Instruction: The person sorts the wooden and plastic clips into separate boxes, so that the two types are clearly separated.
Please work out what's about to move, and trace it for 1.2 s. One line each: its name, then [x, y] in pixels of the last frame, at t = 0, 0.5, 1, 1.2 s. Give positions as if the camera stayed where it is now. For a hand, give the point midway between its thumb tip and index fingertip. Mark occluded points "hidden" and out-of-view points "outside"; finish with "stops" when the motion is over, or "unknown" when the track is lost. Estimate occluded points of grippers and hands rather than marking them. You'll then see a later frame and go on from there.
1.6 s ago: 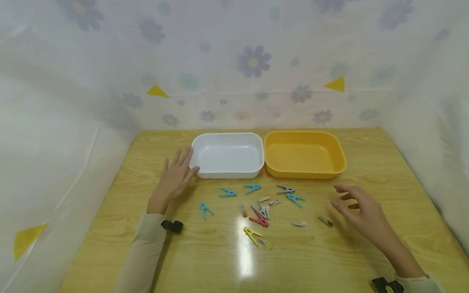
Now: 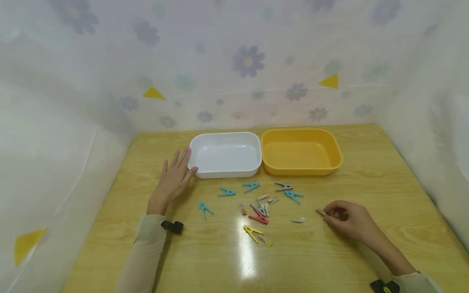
small wooden clip with dark green decoration: [322, 214] [316, 206] [303, 198] [296, 196]
right hand: [326, 215] [320, 208] [307, 202] [302, 198]

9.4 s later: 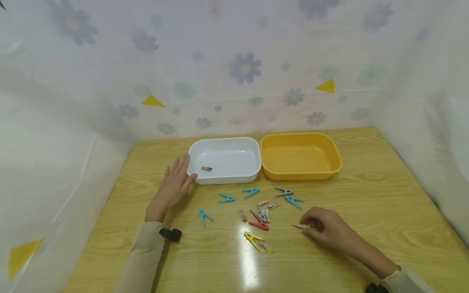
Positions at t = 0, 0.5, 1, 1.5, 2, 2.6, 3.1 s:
small pale wooden clip: [300, 227] [299, 226] [293, 221] [280, 213] [262, 199] [239, 175] [224, 162]
right hand: [304, 228] [303, 227] [299, 222] [285, 214] [268, 201] [244, 177] [230, 163]

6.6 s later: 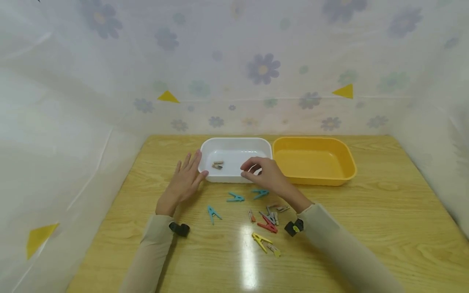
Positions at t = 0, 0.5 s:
right hand: [243, 173] [255, 183]

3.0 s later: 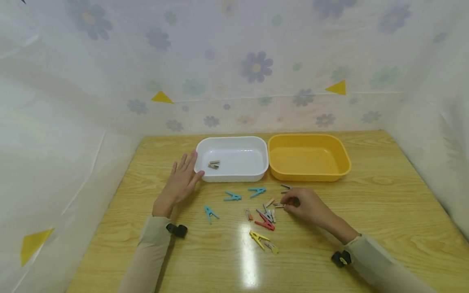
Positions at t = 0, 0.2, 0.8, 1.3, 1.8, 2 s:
small wooden clip with pale pink decoration: [280, 206] [279, 203] [277, 195] [269, 188] [255, 170] [248, 166]
right hand: [285, 206] [285, 205] [282, 198] [274, 191] [261, 173] [255, 170]

